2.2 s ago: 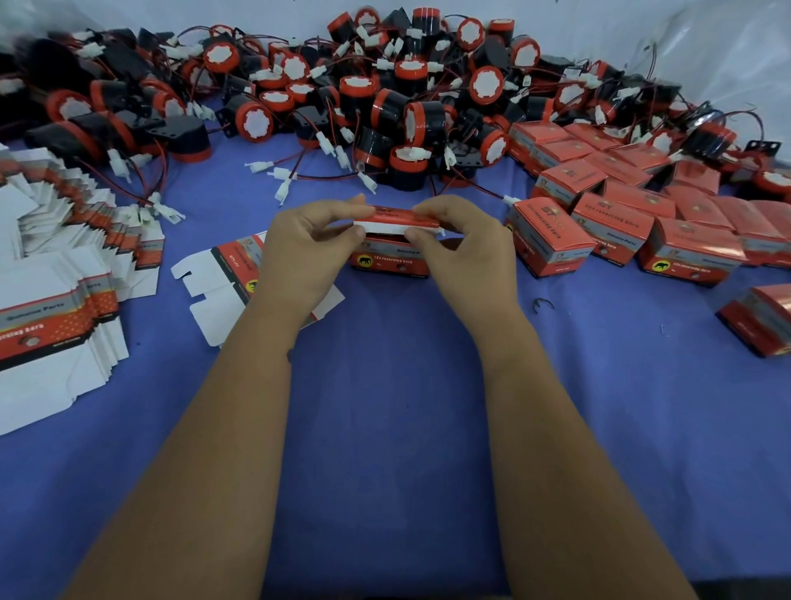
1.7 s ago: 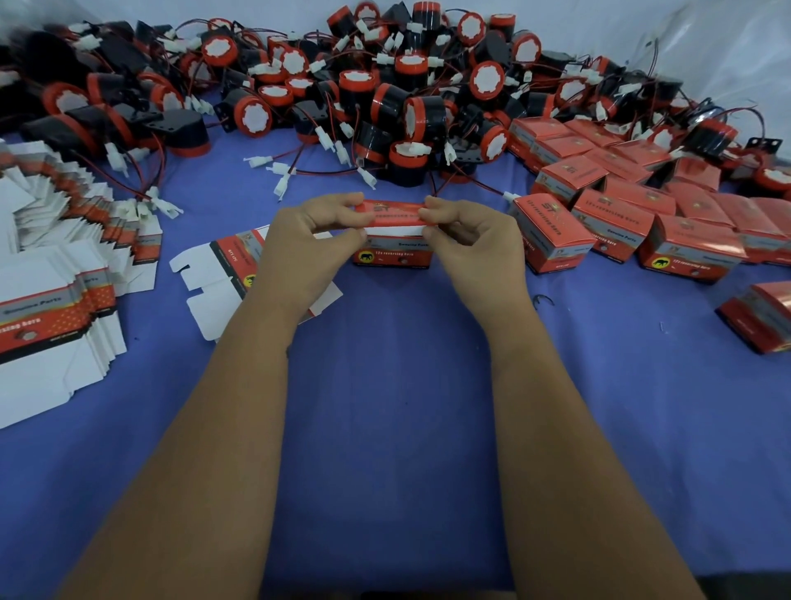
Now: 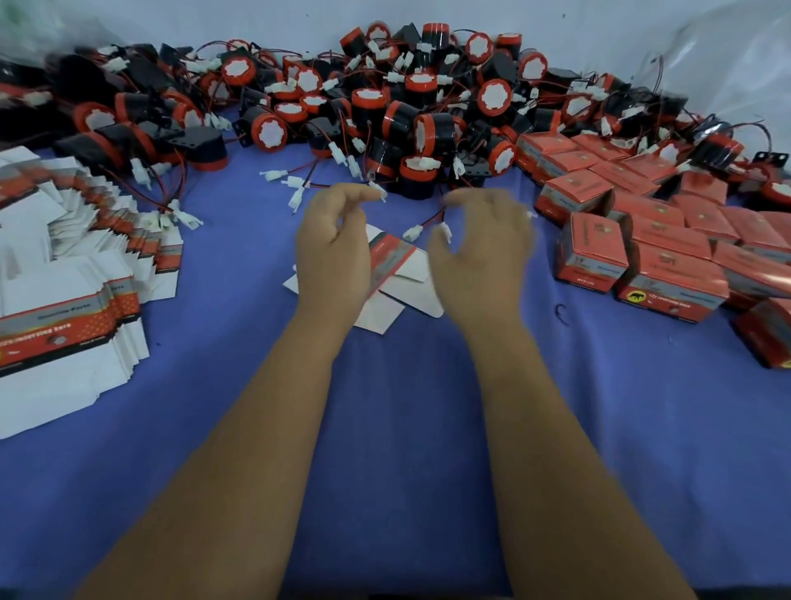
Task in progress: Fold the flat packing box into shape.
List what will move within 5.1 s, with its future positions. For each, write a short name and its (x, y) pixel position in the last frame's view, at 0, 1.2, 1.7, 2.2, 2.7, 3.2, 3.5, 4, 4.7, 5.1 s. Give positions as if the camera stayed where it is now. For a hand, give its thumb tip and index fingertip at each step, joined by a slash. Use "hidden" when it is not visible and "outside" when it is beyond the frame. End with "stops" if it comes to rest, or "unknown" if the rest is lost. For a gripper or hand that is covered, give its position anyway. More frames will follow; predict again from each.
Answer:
red packing box: (383, 266) (370, 209) (327, 201) (327, 204) (373, 212) (367, 211) (394, 236) (408, 235) (393, 235) (405, 239)
left hand: (351, 210)/(380, 194) (349, 176)/(261, 147) (304, 170)/(264, 170) (307, 185)/(300, 152) (237, 163)/(332, 186) (305, 171)/(338, 163) (352, 182)/(394, 201) (384, 198)/(408, 182) (359, 213)/(372, 169) (370, 193)/(421, 185)
right hand: (440, 224)/(446, 201) (436, 200)/(431, 198) (397, 229)/(391, 230) (360, 265)/(383, 177) (360, 249)/(403, 198) (376, 218)/(404, 152) (386, 214)/(414, 214) (426, 176)/(434, 203) (410, 219)/(407, 196) (428, 232)/(405, 197)

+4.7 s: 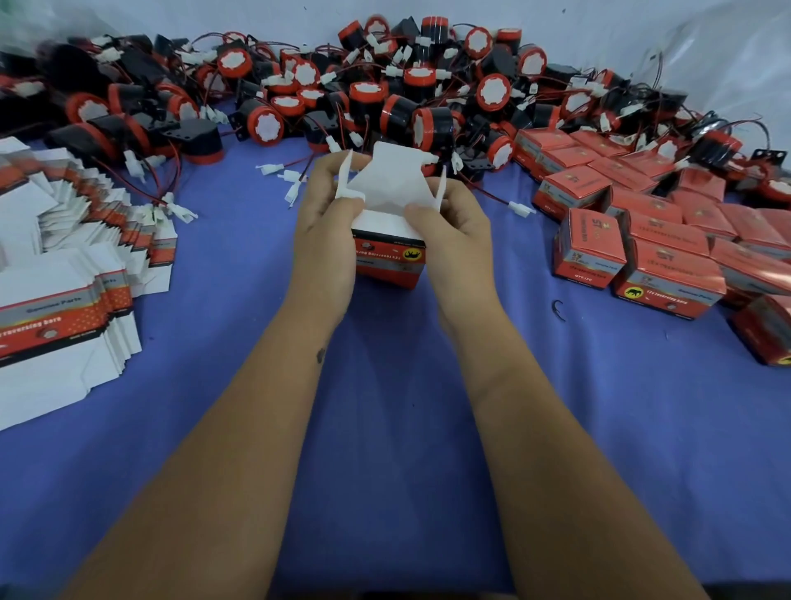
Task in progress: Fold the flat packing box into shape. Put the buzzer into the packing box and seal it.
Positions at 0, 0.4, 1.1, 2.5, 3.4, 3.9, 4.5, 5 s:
red packing box: (391, 229) (402, 233) (416, 224) (398, 232) (319, 191) (324, 193) (333, 198) (277, 159)
red and black wired buzzer: hidden hidden hidden hidden (470, 161) (470, 161) (463, 179) (356, 251)
left hand: (357, 207)/(370, 162) (368, 186)/(419, 178) (395, 213)/(409, 190) (383, 225)/(391, 189) (338, 193)/(295, 187) (344, 196)/(297, 187) (357, 200)/(310, 190) (306, 165)/(245, 159)
right hand: (408, 213)/(405, 190) (426, 227)/(403, 191) (435, 208)/(420, 191) (406, 217)/(414, 204) (424, 236)/(430, 197) (393, 248)/(406, 195) (424, 249)/(425, 236) (513, 186)/(487, 180)

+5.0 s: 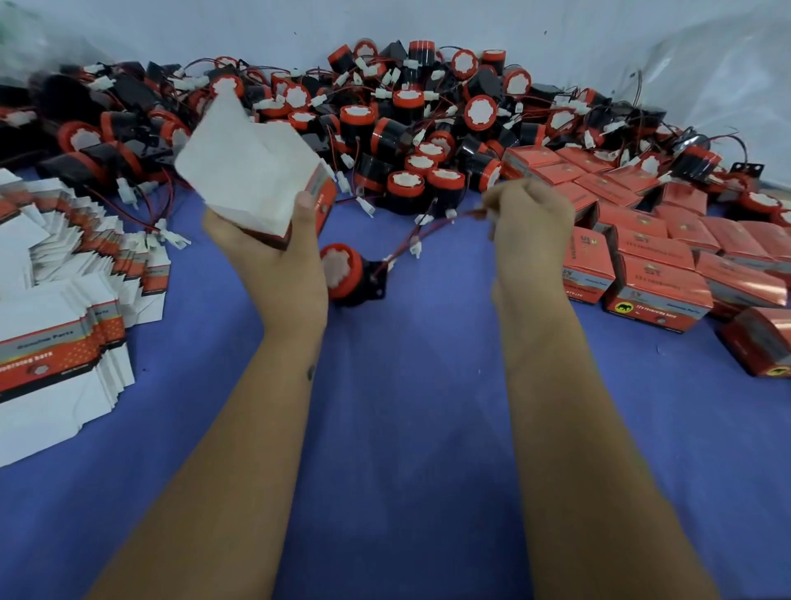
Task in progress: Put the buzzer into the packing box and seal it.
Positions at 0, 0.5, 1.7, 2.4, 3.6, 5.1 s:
red packing box: (269, 188) (308, 202) (385, 237) (402, 270) (391, 267) (389, 268)
red and black wired buzzer: (350, 275) (374, 290) (388, 248) (384, 267) (382, 263) (389, 264)
left hand: (298, 193)/(238, 188) (339, 211)/(283, 202) (397, 288)/(382, 234) (391, 253)/(385, 233) (385, 251)/(384, 236) (373, 248)/(376, 223)
right hand: (502, 208)/(477, 204) (344, 309)/(364, 282) (378, 265)/(386, 239) (471, 209)/(471, 194) (406, 245)/(405, 242) (401, 250)/(413, 222)

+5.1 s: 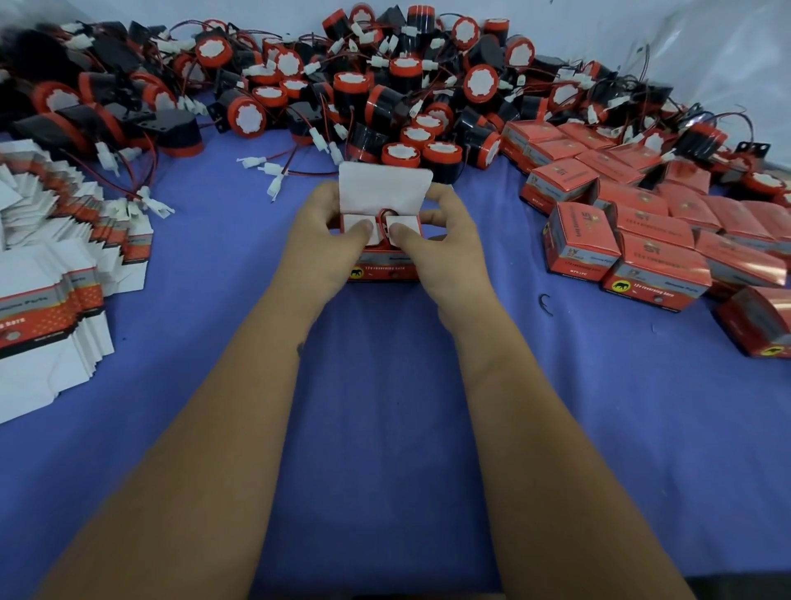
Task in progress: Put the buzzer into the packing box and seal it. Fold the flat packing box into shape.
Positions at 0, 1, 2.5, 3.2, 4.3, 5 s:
red packing box: (382, 241) (380, 242) (388, 228) (596, 253) stops
left hand: (365, 220)/(368, 193) (362, 236)/(365, 202) (366, 236)/(386, 228) (375, 254)/(388, 229) (267, 221)/(258, 214) (289, 233)/(301, 214)
right hand: (394, 221)/(406, 191) (393, 240)/(390, 205) (382, 253)/(401, 243) (419, 230)/(433, 197) (425, 239)/(409, 214) (347, 261)/(329, 239)

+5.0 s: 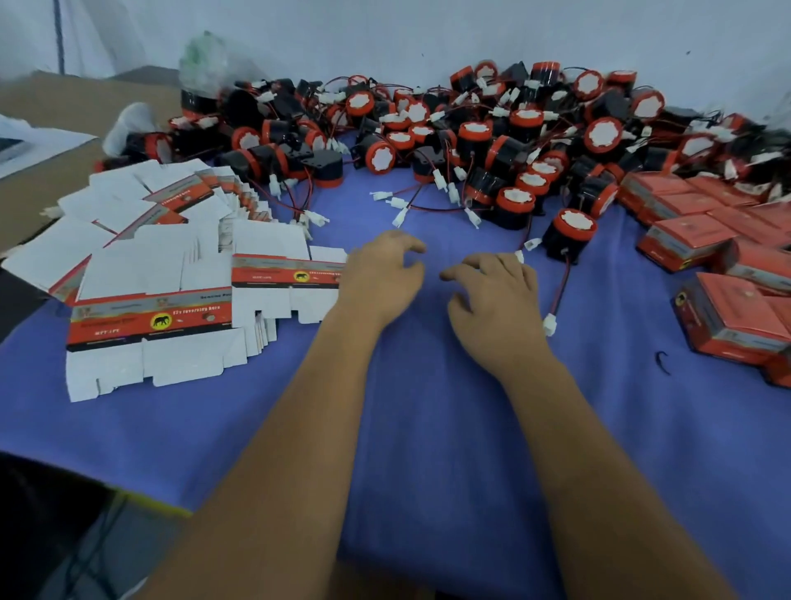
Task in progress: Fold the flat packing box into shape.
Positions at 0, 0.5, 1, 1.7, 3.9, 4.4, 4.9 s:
red packing box: (287, 272) (346, 271) (446, 248) (499, 257) hidden hidden (494, 255)
left hand: (411, 261)/(422, 245) (312, 193)/(343, 184) (421, 218)/(428, 201) (513, 273)/(493, 183) unknown
right hand: (460, 291)/(445, 270) (346, 332)/(343, 280) (493, 271)/(489, 273) (547, 221)/(531, 239) unknown

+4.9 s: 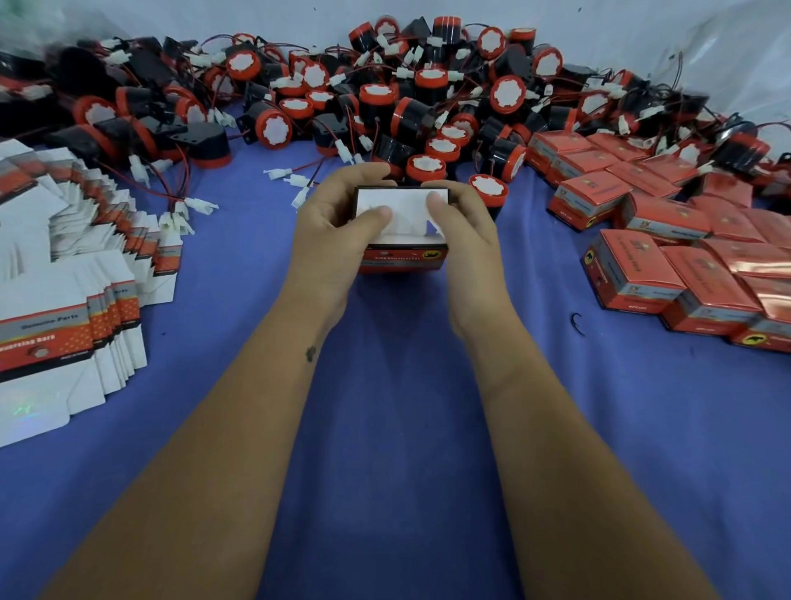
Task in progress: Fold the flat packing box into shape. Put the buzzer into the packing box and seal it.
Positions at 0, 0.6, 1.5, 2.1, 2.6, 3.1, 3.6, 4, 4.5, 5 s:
red packing box: (402, 230) (403, 234) (393, 215) (372, 214) (382, 213) (398, 235) (398, 244) (403, 252) (401, 250) (396, 245)
red and black wired buzzer: (486, 194) (486, 194) (481, 195) (391, 218) (379, 225) (382, 232) (379, 237) (387, 244) (385, 244) (382, 238)
left hand: (384, 215)/(389, 173) (379, 196)/(380, 145) (393, 262)/(363, 198) (399, 257)/(364, 196) (396, 262)/(368, 201) (390, 273)/(373, 203) (400, 219)/(394, 207) (405, 236)/(404, 196) (396, 232)/(394, 215) (387, 220)/(373, 227)
right hand: (427, 198)/(418, 197) (431, 201)/(409, 191) (458, 207)/(472, 182) (414, 245)/(383, 191) (411, 247)/(398, 244) (484, 180)/(486, 176) (400, 212)/(393, 211) (435, 200)/(433, 184) (436, 231)/(420, 199) (428, 230)/(432, 168)

